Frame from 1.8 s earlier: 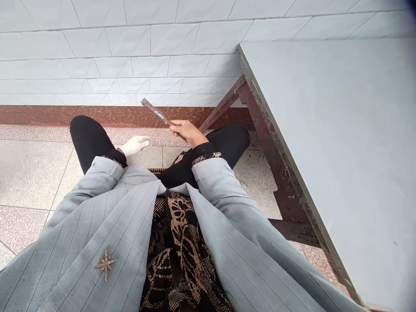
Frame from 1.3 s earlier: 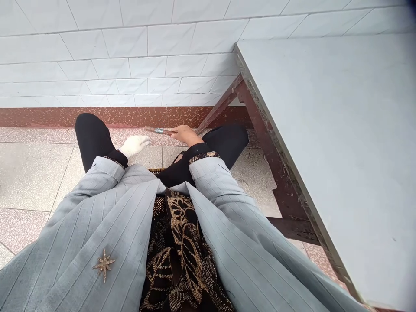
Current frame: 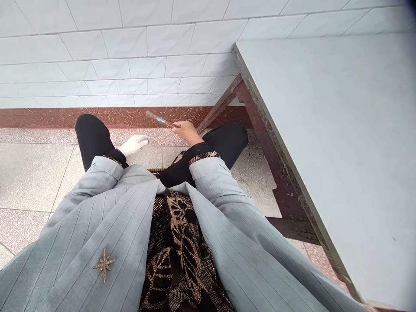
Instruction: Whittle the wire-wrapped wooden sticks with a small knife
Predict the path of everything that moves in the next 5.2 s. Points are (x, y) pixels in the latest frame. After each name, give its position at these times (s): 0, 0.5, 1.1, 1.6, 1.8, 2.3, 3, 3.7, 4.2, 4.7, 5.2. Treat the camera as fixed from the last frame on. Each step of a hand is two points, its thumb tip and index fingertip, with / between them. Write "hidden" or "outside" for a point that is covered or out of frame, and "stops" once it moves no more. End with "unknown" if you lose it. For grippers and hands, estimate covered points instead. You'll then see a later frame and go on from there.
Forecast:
wire-wrapped wooden stick: (164, 122) (158, 144) (163, 118) (161, 140) (159, 145) (153, 139) (162, 140) (153, 136) (160, 137) (156, 153) (165, 116)
left hand: (148, 142)/(149, 146) (142, 136)/(144, 138) (149, 141)/(149, 146) (146, 142)/(147, 145) (143, 138)/(145, 141) (145, 138)/(145, 141) (146, 143)/(148, 146) (146, 140)/(146, 144) (148, 146)/(147, 149) (147, 144)/(147, 147) (148, 140)/(149, 145)
right hand: (172, 131)/(170, 128) (169, 148)/(165, 146) (170, 129)/(165, 126) (172, 144)/(168, 142) (170, 148)/(166, 147) (164, 145)/(157, 141) (172, 143)/(169, 141) (163, 142)/(156, 139) (170, 142)/(169, 142) (167, 157)/(164, 156) (168, 125)/(163, 120)

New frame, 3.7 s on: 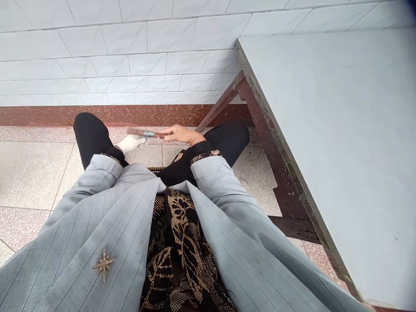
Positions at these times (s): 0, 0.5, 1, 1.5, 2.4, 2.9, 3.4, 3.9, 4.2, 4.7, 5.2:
wire-wrapped wooden stick: (153, 134) (160, 136) (156, 151) (165, 114) (155, 150) (166, 114) (159, 141) (154, 141) (166, 116) (159, 146) (161, 119)
left hand: (146, 139)/(146, 142) (148, 145)/(147, 148) (147, 142)/(147, 145) (149, 138)/(149, 143) (141, 132)/(143, 135) (149, 141)/(148, 145) (144, 137)/(145, 141) (147, 137)/(146, 140) (149, 141)/(149, 145) (144, 136)/(145, 138) (148, 140)/(148, 144)
right hand: (163, 140)/(157, 137) (170, 140)/(169, 140) (168, 155)/(164, 154) (168, 124)/(163, 118) (165, 152)/(159, 151) (173, 124)/(169, 120) (170, 143)/(165, 142) (164, 146)/(155, 141) (172, 125)/(167, 122) (168, 149)/(164, 147) (167, 127)/(163, 123)

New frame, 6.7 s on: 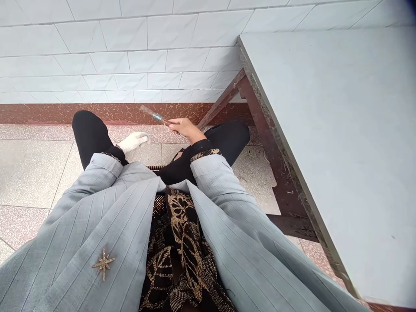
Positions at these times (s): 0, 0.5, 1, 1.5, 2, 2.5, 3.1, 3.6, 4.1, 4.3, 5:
wire-wrapped wooden stick: (161, 120) (162, 132) (156, 149) (165, 114) (162, 132) (153, 143) (162, 123) (157, 148) (170, 111) (165, 121) (155, 149)
left hand: (149, 139)/(149, 144) (148, 142)/(148, 145) (145, 136)/(145, 139) (148, 137)/(148, 143) (146, 136)/(147, 140) (146, 132)/(145, 136) (148, 140)/(148, 144) (147, 141)/(146, 144) (149, 136)/(148, 142) (149, 136)/(148, 142) (144, 129)/(142, 134)
right hand: (169, 127)/(163, 123) (171, 135)/(168, 133) (166, 154)/(162, 151) (170, 123)/(166, 120) (170, 136)/(167, 133) (164, 146)/(156, 143) (168, 130)/(165, 128) (168, 148)/(163, 148) (173, 120)/(170, 115) (172, 127)/(169, 126) (166, 151)/(159, 148)

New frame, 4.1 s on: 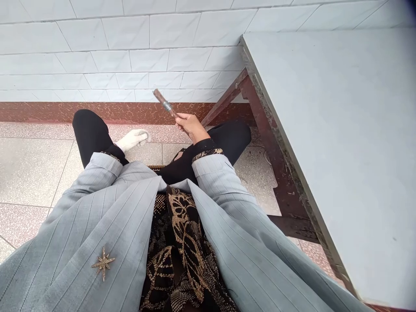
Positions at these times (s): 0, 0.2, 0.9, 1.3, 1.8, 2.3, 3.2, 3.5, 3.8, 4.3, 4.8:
wire-wrapped wooden stick: (171, 111) (165, 120) (155, 148) (166, 112) (162, 133) (154, 146) (164, 124) (161, 138) (156, 143) (160, 119) (162, 142)
left hand: (149, 135)/(148, 141) (149, 136)/(148, 142) (144, 129)/(143, 133) (149, 139)/(149, 143) (149, 140)/(149, 144) (143, 130)/(143, 134) (150, 142)/(151, 146) (147, 134)/(148, 138) (144, 131)/(142, 134) (150, 140)/(150, 144) (152, 126)/(152, 130)
right hand: (174, 120)/(170, 115) (173, 127)/(170, 126) (167, 151)/(160, 148) (170, 121)/(167, 116) (170, 138)/(167, 135) (166, 148)/(158, 146) (172, 129)/(169, 128) (171, 140)/(166, 139) (167, 148)/(159, 146) (168, 127)/(162, 126) (178, 141)/(167, 142)

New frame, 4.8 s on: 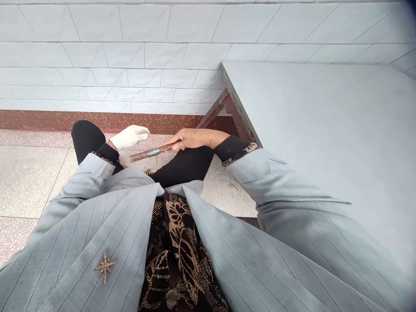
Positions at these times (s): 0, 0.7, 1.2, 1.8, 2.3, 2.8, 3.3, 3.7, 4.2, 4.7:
wire-wrapped wooden stick: (158, 151) (170, 133) (166, 151) (183, 120) (175, 142) (174, 141) (173, 140) (189, 128) (207, 110) (238, 92)
left hand: (148, 136)/(148, 139) (150, 147)/(150, 149) (150, 129)/(151, 134) (160, 148)/(160, 151) (150, 134)/(153, 137) (150, 136)/(152, 138) (169, 149)/(173, 150) (171, 148)/(168, 156) (156, 136)/(158, 151) (139, 134)/(142, 133)
right hand: (172, 150)/(163, 150) (181, 140)/(174, 135) (179, 151)/(172, 146) (191, 127)/(186, 121) (187, 142)/(178, 139) unknown

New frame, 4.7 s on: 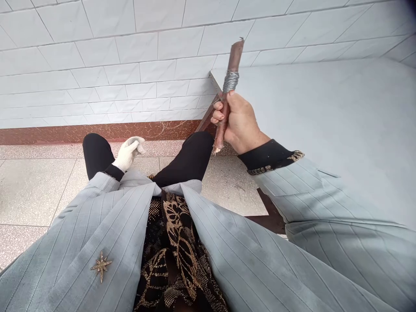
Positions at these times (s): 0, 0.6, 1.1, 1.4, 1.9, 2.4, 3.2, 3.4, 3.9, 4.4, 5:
wire-wrapped wooden stick: (228, 96) (229, 90) (188, 124) (189, 123) (190, 160) (205, 108) (203, 122) (201, 124) (227, 101) (321, 46) (183, 128)
left hand: (139, 141)/(143, 141) (134, 155)/(138, 151) (174, 137)/(179, 128) (162, 139)/(167, 142) (161, 142)/(164, 146) (173, 147)/(177, 158) (161, 144)/(164, 140) (160, 139)/(165, 135) (147, 143)/(149, 143) (122, 144)/(123, 145) (178, 141)/(185, 130)
right hand: (225, 89)/(222, 97) (225, 83)/(224, 92) (183, 122)/(187, 127) (183, 124)/(181, 128) (191, 161)/(187, 162) (200, 100)/(202, 111) (193, 114)/(197, 119) (191, 117)/(197, 122) (221, 90)/(222, 99) (306, 39)/(305, 50) (177, 132)/(179, 136)

